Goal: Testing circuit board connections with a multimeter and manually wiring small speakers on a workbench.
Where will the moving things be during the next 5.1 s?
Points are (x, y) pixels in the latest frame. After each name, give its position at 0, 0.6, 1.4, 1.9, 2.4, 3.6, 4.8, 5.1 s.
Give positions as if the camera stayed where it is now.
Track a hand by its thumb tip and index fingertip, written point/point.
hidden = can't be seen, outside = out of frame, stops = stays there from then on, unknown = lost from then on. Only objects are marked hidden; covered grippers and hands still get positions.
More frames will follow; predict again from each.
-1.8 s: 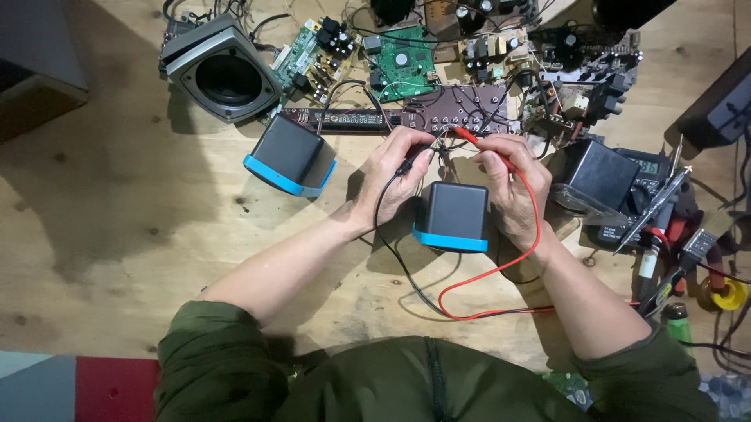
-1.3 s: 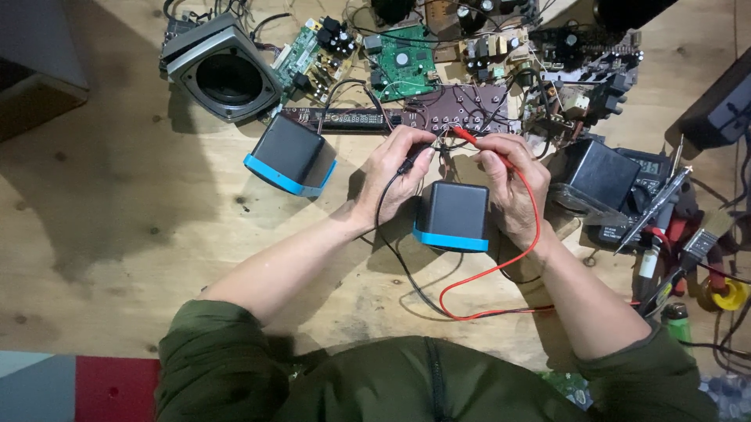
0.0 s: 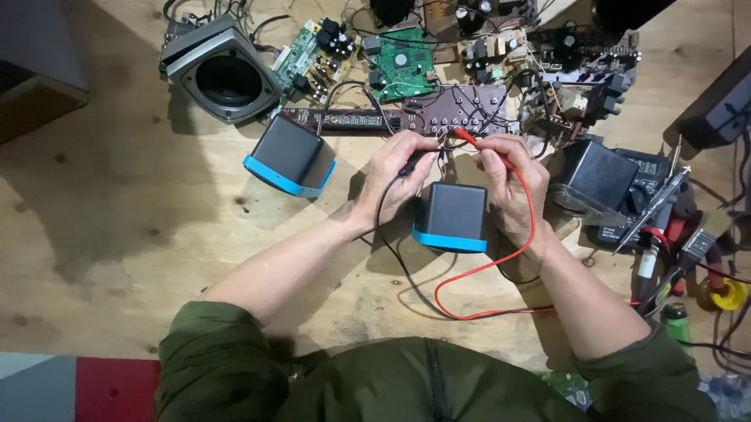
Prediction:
red multimeter probe: (473, 140) (472, 143) (472, 141) (474, 140) (473, 139) (475, 140) (478, 145) (479, 156)

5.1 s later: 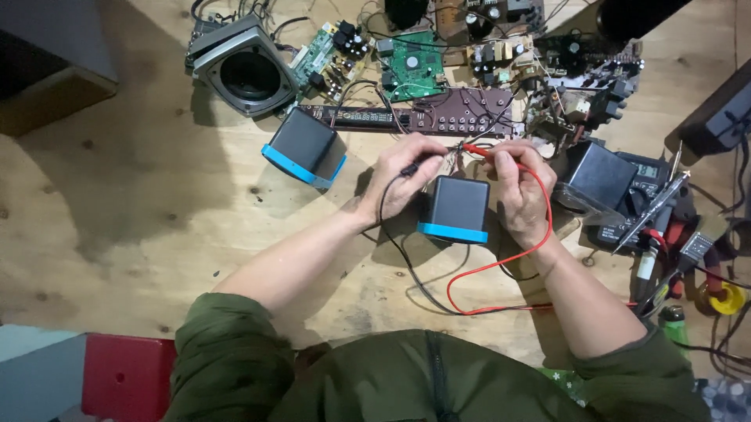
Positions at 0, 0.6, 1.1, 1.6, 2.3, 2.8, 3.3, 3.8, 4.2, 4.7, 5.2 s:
red multimeter probe: (483, 152) (485, 128) (487, 131) (498, 143) (515, 131) (514, 142) (523, 139) (526, 135) (537, 133) (526, 135) (529, 154)
black multimeter probe: (419, 162) (386, 150) (384, 148) (397, 147) (404, 150) (413, 148) (417, 149) (406, 147) stops
left hand: (441, 158)/(448, 150) (407, 137)/(412, 131) (401, 131)/(409, 127) (405, 133)/(417, 142) (418, 135)/(434, 151) (463, 161)/(462, 155) (464, 162)/(457, 150) (456, 157)/(451, 150) (454, 158)/(449, 153) (456, 155)/(450, 149) (444, 140)/(440, 132)
right hand: (501, 151)/(490, 153) (506, 122)/(497, 122) (510, 121)/(492, 128) (568, 114)/(516, 139) (512, 119)/(498, 118) (475, 143)/(470, 137) (488, 131)/(487, 122) (490, 127)/(488, 120) (501, 120)/(498, 113) (490, 130)/(487, 122) (498, 146)/(502, 107)

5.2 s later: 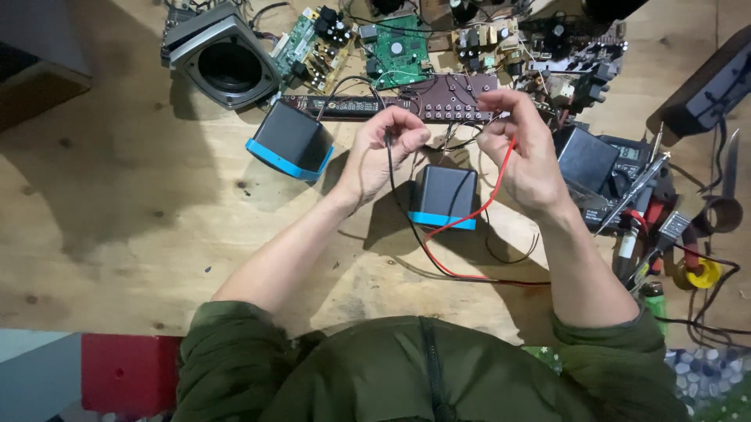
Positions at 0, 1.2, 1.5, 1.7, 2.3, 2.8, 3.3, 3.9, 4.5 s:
red multimeter probe: (512, 143) (593, 257) (610, 242) (596, 270) (719, 242) (737, 226) (713, 193) (686, 184) (686, 184)
black multimeter probe: (391, 135) (566, 273) (560, 245) (529, 300) (683, 285) (722, 250) (696, 201) (691, 188) hidden
thin speaker wires: (448, 141) (448, 141) (448, 141) (448, 141) (448, 141) (448, 141) (461, 147) (462, 125) (448, 137)
left hand: (427, 130)/(424, 121) (522, 316)/(533, 283) (464, 287)/(469, 268) (514, 272)/(526, 262) (663, 267)/(686, 258) (682, 261)/(681, 252) (457, 143)/(454, 137) (448, 133)/(447, 124) (442, 143)/(442, 128)
right hand: (482, 134)/(485, 94) (600, 245)/(586, 252) (605, 231)/(595, 235) (574, 274)/(557, 262) outside/(735, 241) outside/(740, 233) (679, 233)/(664, 207) (483, 119)/(476, 112) (455, 126)/(450, 124)

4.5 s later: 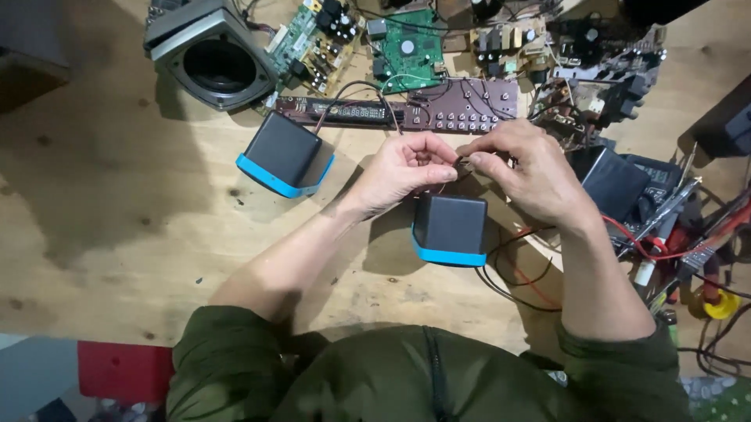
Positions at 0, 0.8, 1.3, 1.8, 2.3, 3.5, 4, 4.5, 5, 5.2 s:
left hand: (456, 174)/(456, 155) (453, 168)/(457, 163) (457, 177)/(458, 165) (459, 176)/(459, 162) (459, 178)/(458, 164) (456, 176)/(456, 162) (456, 177)/(458, 164) (454, 176)/(454, 178) (451, 170)/(455, 174) (447, 165)/(450, 170)

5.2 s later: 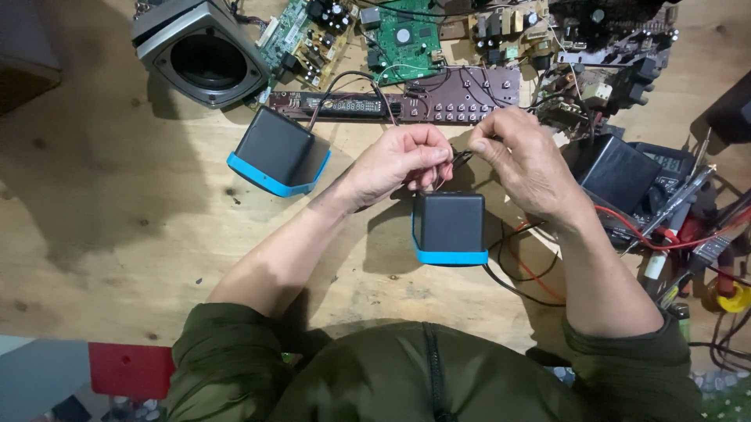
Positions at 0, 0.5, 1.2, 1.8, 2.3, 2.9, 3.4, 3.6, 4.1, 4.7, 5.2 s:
left hand: (447, 151)/(450, 157) (452, 147)/(457, 157) (460, 165)/(462, 163) (460, 168)/(464, 166) (460, 171)/(462, 171) (458, 174)/(461, 173) (452, 165)/(458, 169) (453, 168)/(456, 171) (453, 172)/(454, 173) (452, 165)/(454, 163) (451, 178)/(453, 156)
right hand: (470, 145)/(476, 145) (468, 144)/(473, 145) (483, 142)/(477, 137) (476, 148)/(477, 148) (469, 152)/(474, 154) (465, 158)/(473, 159) (464, 153)/(471, 154) (463, 153)/(470, 154) (460, 158)/(468, 157) (472, 168)/(466, 174) (466, 150)/(467, 153)

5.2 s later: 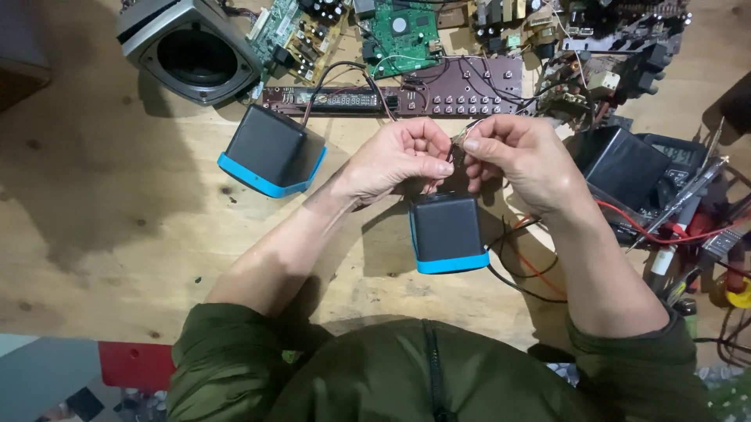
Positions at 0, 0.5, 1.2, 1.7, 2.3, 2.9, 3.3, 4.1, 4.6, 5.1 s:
left hand: (450, 174)/(452, 150) (450, 174)/(450, 153) (447, 166)/(450, 149) (449, 165)/(449, 147) (450, 166)/(448, 149) (450, 165)/(443, 150) (450, 157)/(449, 161) (450, 163)/(442, 172) (448, 169)/(442, 176) (449, 169)/(444, 174)
right hand: (465, 144)/(467, 147) (458, 161)/(464, 152) (467, 133)/(472, 131) (467, 133)/(475, 129) (464, 134)/(473, 131) (455, 148)/(464, 140) (463, 139)/(470, 131) (461, 143)/(463, 143) (459, 144)/(463, 150) (449, 144)/(453, 153)

